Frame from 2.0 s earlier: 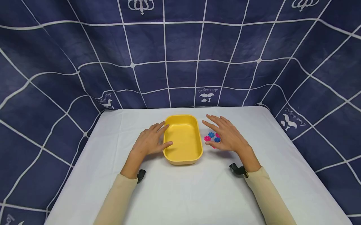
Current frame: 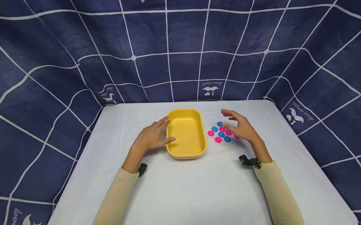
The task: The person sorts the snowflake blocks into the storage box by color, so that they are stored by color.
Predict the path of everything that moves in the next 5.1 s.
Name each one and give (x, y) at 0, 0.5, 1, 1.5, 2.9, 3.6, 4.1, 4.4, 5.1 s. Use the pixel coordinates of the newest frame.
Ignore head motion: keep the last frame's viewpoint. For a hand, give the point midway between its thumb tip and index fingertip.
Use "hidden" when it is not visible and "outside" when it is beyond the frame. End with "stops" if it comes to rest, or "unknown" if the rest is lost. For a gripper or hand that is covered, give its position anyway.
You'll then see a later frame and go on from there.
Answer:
blue snowflake block: hidden (234, 128) (234, 128) (234, 128) (233, 126) (231, 122) (230, 120) (226, 121) (206, 122)
right hand: (221, 118) (223, 123) (230, 127) (232, 129) (232, 127) (231, 122) (229, 120) (225, 121) (206, 124)

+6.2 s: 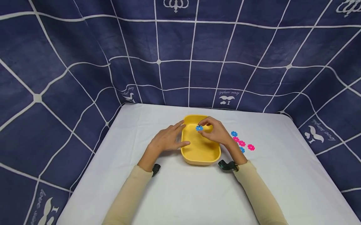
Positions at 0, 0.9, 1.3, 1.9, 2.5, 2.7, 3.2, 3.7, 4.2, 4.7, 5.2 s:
blue snowflake block: (199, 128) (192, 141) (191, 146) (188, 152) stops
right hand: (197, 130) (189, 144) (188, 149) (185, 154) (186, 153) (186, 151) (192, 141) (198, 138) (213, 130) (230, 123) (242, 121)

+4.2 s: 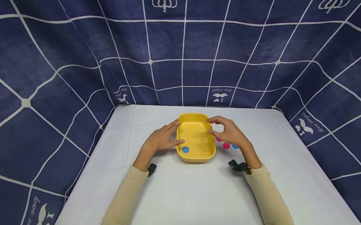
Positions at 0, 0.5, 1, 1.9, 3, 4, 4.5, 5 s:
right hand: (207, 128) (223, 120) (235, 117) (233, 122) (226, 128) (226, 129) (226, 129) (229, 124)

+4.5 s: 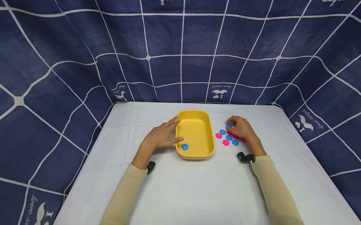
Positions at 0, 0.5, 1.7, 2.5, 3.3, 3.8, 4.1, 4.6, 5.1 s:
blue snowflake block: (228, 126) (230, 121) (211, 124) (198, 132) (194, 140) (193, 144) (193, 146) stops
right hand: (226, 126) (229, 121) (208, 125) (195, 135) (190, 142) (189, 147) (189, 150) stops

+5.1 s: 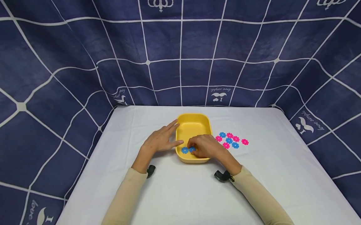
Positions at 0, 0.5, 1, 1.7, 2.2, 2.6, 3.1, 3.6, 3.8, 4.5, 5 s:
right hand: (188, 153) (187, 152) (190, 140) (197, 133) (209, 126) (221, 121) (231, 118) (228, 123) (226, 127) (220, 135) (220, 135)

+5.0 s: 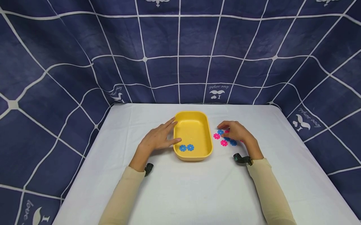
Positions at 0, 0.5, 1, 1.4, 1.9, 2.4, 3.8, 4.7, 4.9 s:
blue snowflake block: (221, 132) (220, 131) (220, 132) (221, 129) (223, 125) (226, 120) (226, 120) (209, 130) (206, 132)
right hand: (218, 133) (218, 133) (218, 132) (219, 131) (221, 126) (225, 121) (224, 123) (207, 132) (204, 134)

